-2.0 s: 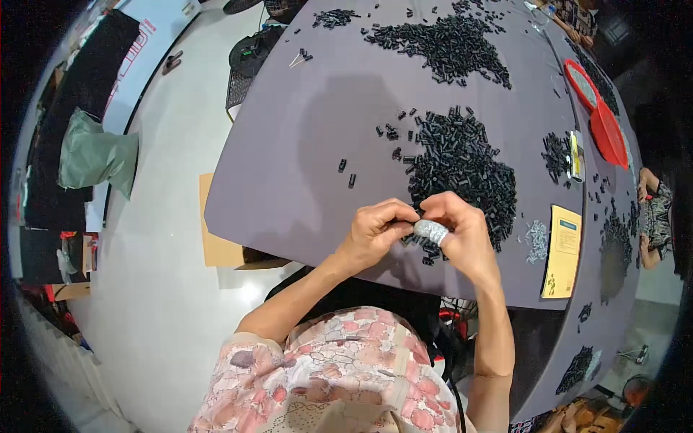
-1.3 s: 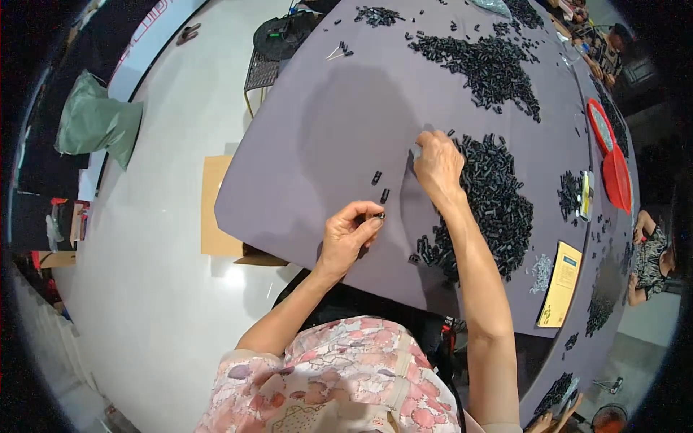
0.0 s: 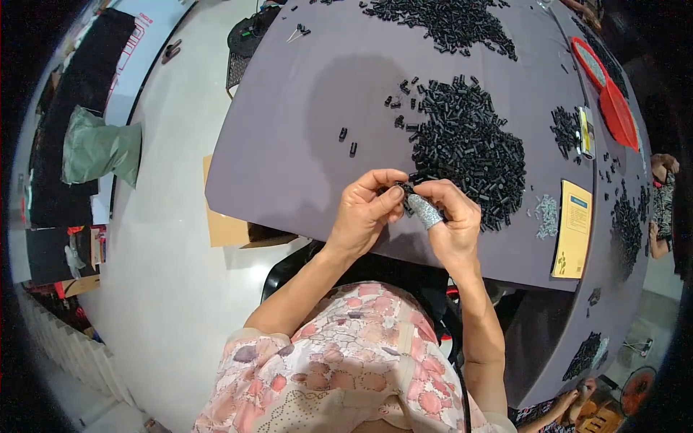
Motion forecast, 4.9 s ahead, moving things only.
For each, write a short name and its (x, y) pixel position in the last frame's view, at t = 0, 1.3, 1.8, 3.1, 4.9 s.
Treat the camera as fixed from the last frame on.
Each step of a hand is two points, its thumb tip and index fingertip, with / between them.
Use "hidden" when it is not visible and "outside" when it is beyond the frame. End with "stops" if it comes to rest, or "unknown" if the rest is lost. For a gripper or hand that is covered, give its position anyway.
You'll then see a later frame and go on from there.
small black plastic part: (398, 186) (411, 203) (415, 211) hidden hidden
left hand: (397, 190)/(403, 175) (406, 199)/(408, 169) (409, 207)/(416, 184) (269, 222)/(268, 210) (485, 237)/(484, 234)
right hand: (432, 210)/(422, 191) (408, 219)/(405, 187) (402, 222)/(413, 203) (451, 250)/(450, 235) (493, 244)/(491, 236)

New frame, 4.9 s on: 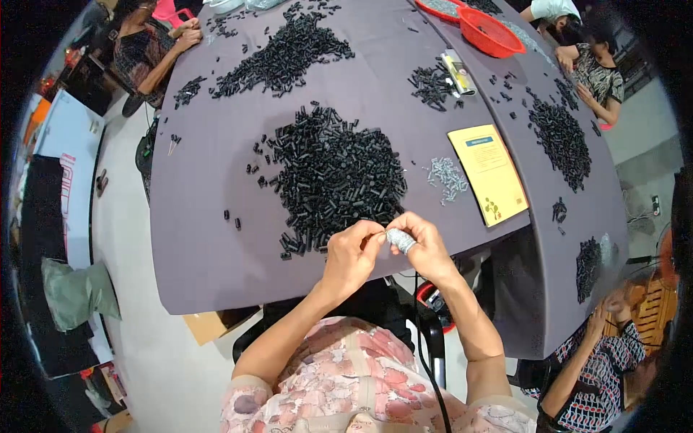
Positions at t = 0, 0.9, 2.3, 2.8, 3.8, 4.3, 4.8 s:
small black plastic part: (226, 215) (226, 215) (285, 239) (277, 234) (236, 239) (239, 232) (261, 234)
small black plastic part: (254, 169) (254, 169) (254, 169) (254, 169) (254, 169) (257, 197) (262, 233)
left hand: (380, 238)/(379, 235) (340, 222)/(348, 230) (277, 238)/(280, 232) (272, 237)/(274, 232) (230, 244)/(230, 237) (231, 239)/(231, 232) (253, 239)/(253, 230)
right hand: (395, 238)/(388, 233) (356, 231)/(349, 223) (300, 238)/(285, 230) (296, 245)/(274, 226) (283, 162)/(271, 158) (274, 175)/(259, 171) (285, 235)/(265, 227)

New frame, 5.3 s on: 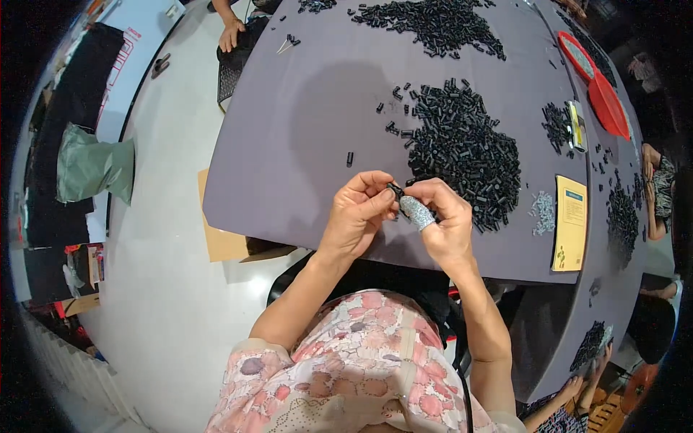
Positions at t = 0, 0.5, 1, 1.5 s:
small black plastic part: (393, 187) (402, 189) (401, 192) (400, 203)
right hand: (422, 211)/(411, 193) (419, 208)/(415, 196) (421, 211)/(415, 195) (407, 222)/(412, 208)

